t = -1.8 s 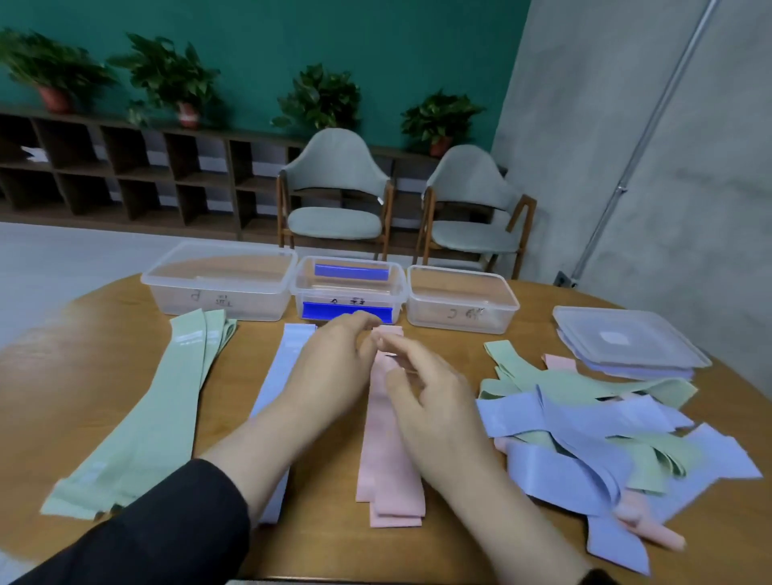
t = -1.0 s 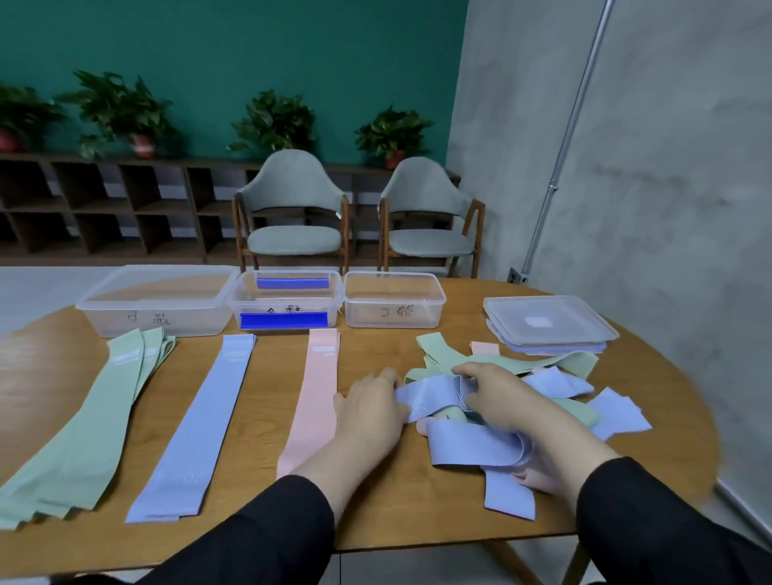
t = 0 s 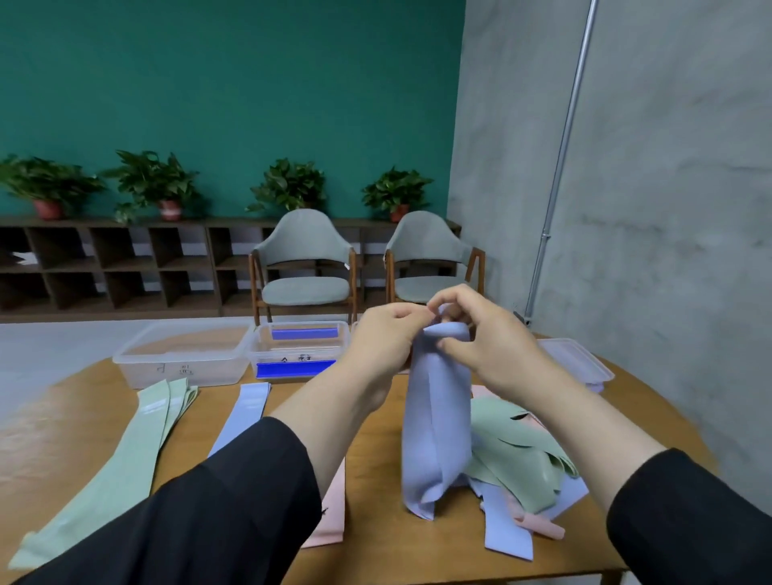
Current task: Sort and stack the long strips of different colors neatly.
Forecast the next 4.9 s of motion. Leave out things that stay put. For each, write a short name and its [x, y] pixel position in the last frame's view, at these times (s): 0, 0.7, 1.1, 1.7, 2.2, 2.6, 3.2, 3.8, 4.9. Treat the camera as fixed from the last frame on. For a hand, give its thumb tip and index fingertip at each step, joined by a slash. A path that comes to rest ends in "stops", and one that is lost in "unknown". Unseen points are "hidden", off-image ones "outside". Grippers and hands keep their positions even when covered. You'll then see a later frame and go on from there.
bunch of blue strips: [437, 416] [422, 442] [393, 488] [402, 446] [394, 447] [405, 428] [416, 395] [282, 355] [216, 488]
left hand: [434, 314]/[446, 330] [406, 353]/[417, 363] [386, 398]/[394, 410] [360, 397]/[369, 407] [365, 380]/[379, 389] [387, 370]/[407, 375] [411, 305]/[414, 292] [272, 227]/[291, 220] [250, 411]/[251, 400]
right hand: [444, 342]/[429, 312] [442, 367]/[437, 362] [423, 476]/[408, 464] [370, 515]/[355, 490] [405, 409]/[412, 414] [411, 384]/[415, 387] [419, 326]/[409, 327] [300, 365]/[308, 357] [241, 433]/[246, 420]

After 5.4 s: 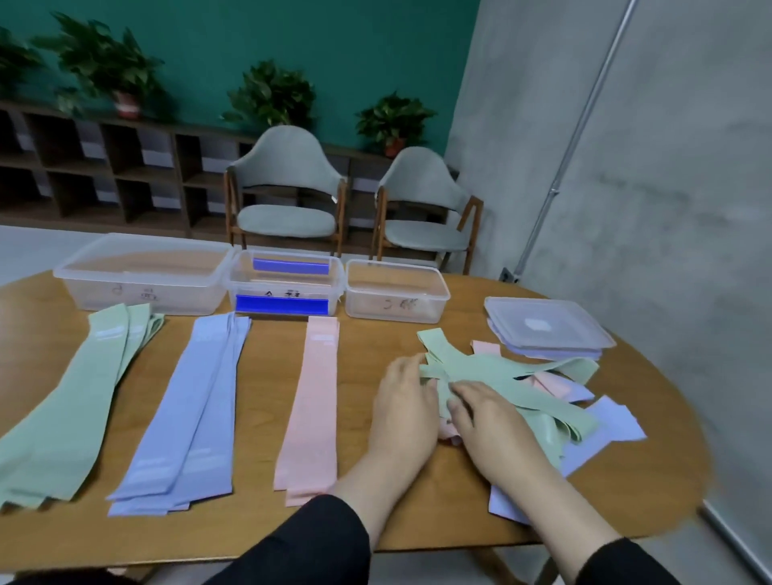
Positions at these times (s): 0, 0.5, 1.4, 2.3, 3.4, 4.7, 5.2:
bunch of green strips: [519, 396] [519, 396] [498, 403] [505, 395] [506, 404] [521, 305] [422, 268]
left hand: [429, 383]/[421, 356] [416, 373]/[416, 347] [418, 369]/[425, 361] [416, 376]/[440, 359] [521, 352]/[533, 346] [541, 147]/[541, 163] [421, 107]/[430, 128]
right hand: [453, 400]/[449, 393] [454, 410]/[452, 394] [566, 430]/[559, 409] [576, 342]/[563, 349] [539, 290]/[522, 332] [527, 272]/[513, 278] [396, 321]/[397, 309]

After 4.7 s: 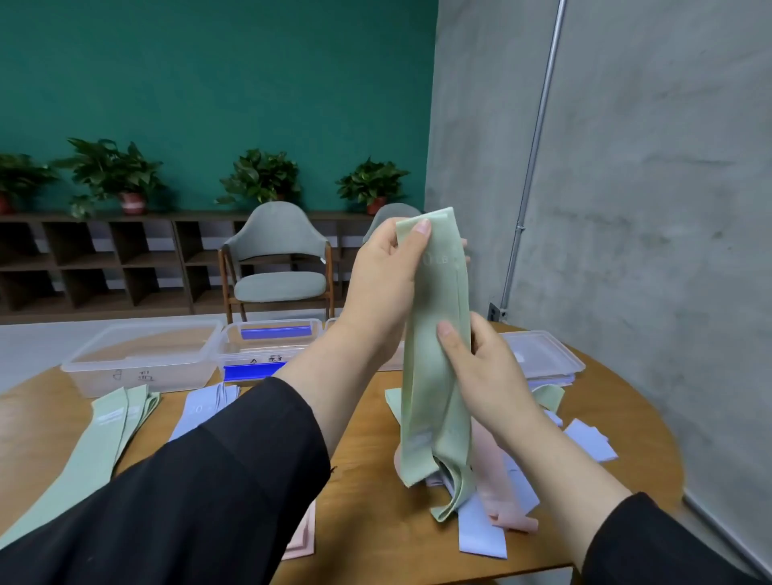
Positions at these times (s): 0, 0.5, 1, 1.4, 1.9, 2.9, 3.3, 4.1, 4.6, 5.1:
bunch of green strips: [437, 350] [335, 332] [80, 401] [44, 460] [41, 471] [61, 481] stops
bunch of green strips: [545, 398] [545, 398] [545, 398] [545, 398] [545, 398] [450, 427] [448, 419] [458, 410] [461, 373] [444, 338]
left hand: [425, 227]/[435, 235] [326, 214]/[341, 223] [85, 266]/[102, 281] [99, 368]/[86, 363] [92, 429]/[79, 407] [423, 473]/[420, 464] [453, 456]/[451, 458] [431, 434]/[439, 451] [425, 325]/[429, 339] [451, 378]/[462, 361]
right hand: [442, 320]/[435, 326] [344, 375]/[343, 365] [129, 461]/[127, 460] [52, 487]/[78, 484] [56, 494]/[79, 468] [447, 455]/[444, 455] [456, 418]/[453, 424] [550, 380]/[542, 379] [499, 330]/[485, 327] [437, 342]/[427, 336]

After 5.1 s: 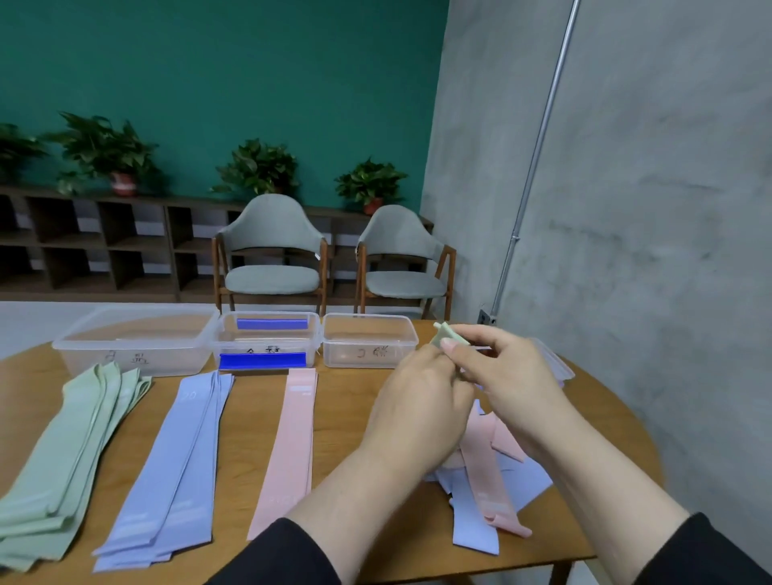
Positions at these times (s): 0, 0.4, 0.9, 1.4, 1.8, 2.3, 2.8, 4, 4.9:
bunch of green strips: [446, 338] [429, 399] [431, 408] [437, 405] [451, 357] [371, 344] [62, 387] [37, 459] [79, 428]
left hand: [460, 374]/[468, 359] [440, 327]/[444, 325] [429, 340]/[430, 343] [433, 336]/[435, 342] [450, 264]/[451, 275] [363, 206]/[383, 214] [65, 226]/[97, 235] [71, 384]/[72, 370] [445, 494]/[426, 427]
right hand: [447, 339]/[438, 332] [452, 337]/[438, 331] [452, 346]/[442, 339] [444, 341]/[441, 332] [480, 274]/[480, 264] [392, 308]/[383, 302] [131, 439]/[123, 422] [155, 419]/[148, 415] [478, 490]/[487, 504]

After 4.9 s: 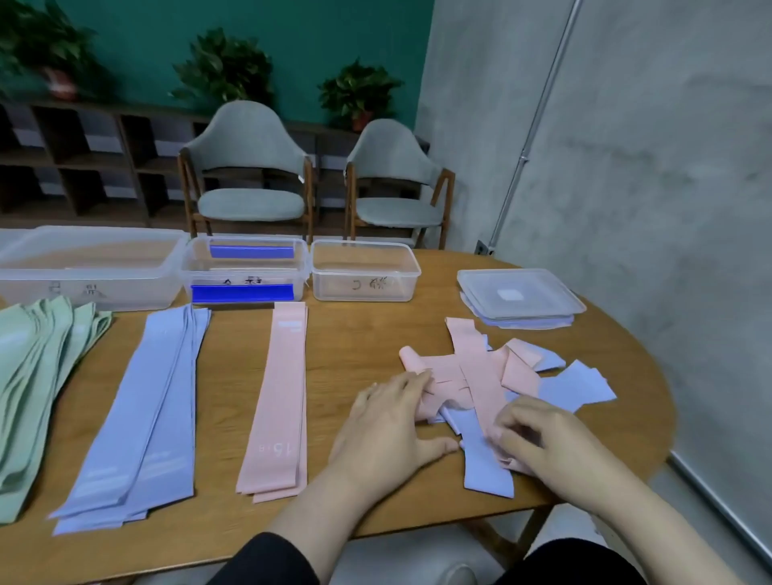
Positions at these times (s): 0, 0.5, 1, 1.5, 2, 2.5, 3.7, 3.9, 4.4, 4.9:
bunch of pink strips: [476, 380] [473, 374] [451, 347] [438, 352] [460, 264] [468, 294] [274, 342] [276, 396] [285, 403] [285, 403]
pink strip: [422, 364] [422, 364] [422, 364] [422, 364] [422, 364] [422, 364] [422, 364] [422, 364] [438, 396] [426, 382]
left hand: [455, 437]/[434, 366] [410, 382]/[418, 385] [410, 281]/[426, 286] [427, 272]/[421, 289] [439, 117]/[438, 188] [476, 228]/[482, 233] [260, 180]/[263, 204] [301, 289]/[302, 291] [330, 351]/[327, 350] [334, 312]/[341, 320]
right hand: [492, 433]/[501, 447] [527, 389]/[523, 406] [519, 273]/[512, 285] [486, 294]/[477, 309] [539, 168]/[531, 193] [507, 221]/[484, 229] [280, 372]/[288, 353] [297, 408]/[293, 400] [338, 403]/[331, 380] [371, 370]/[381, 326]

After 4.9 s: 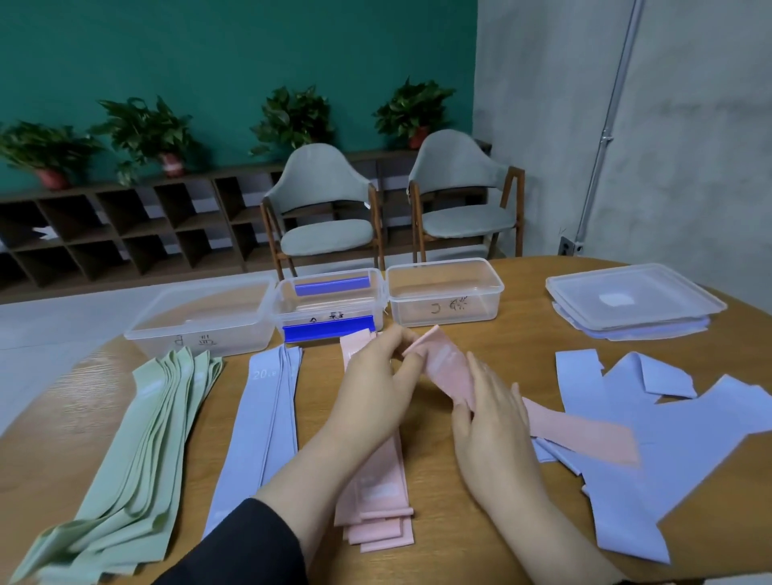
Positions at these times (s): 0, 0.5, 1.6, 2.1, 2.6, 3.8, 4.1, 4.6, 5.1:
pink strip: [531, 416] [394, 353] [367, 411] stops
bunch of blue strips: [606, 473] [606, 473] [606, 473] [622, 450] [639, 391] [617, 382] [615, 388] [650, 363] [642, 369]
bunch of blue strips: [690, 440] [690, 440] [690, 440] [690, 440] [690, 440] [690, 440] [690, 440] [723, 446] [689, 430]
left hand: [420, 347]/[427, 354] [317, 237]/[335, 243] [480, 378]/[482, 388] [574, 430]/[551, 459] [542, 425]/[545, 444] [577, 372]/[596, 386] [566, 392]/[557, 437] [601, 433]/[599, 464] [604, 361]/[623, 378]
right hand: [465, 402]/[470, 354] [418, 398]/[418, 404] [502, 399]/[495, 413] [619, 558]/[630, 533] [655, 342]/[666, 384] [599, 377]/[588, 385] [625, 364]/[618, 367] [700, 333]/[691, 330] [620, 374]/[610, 363]

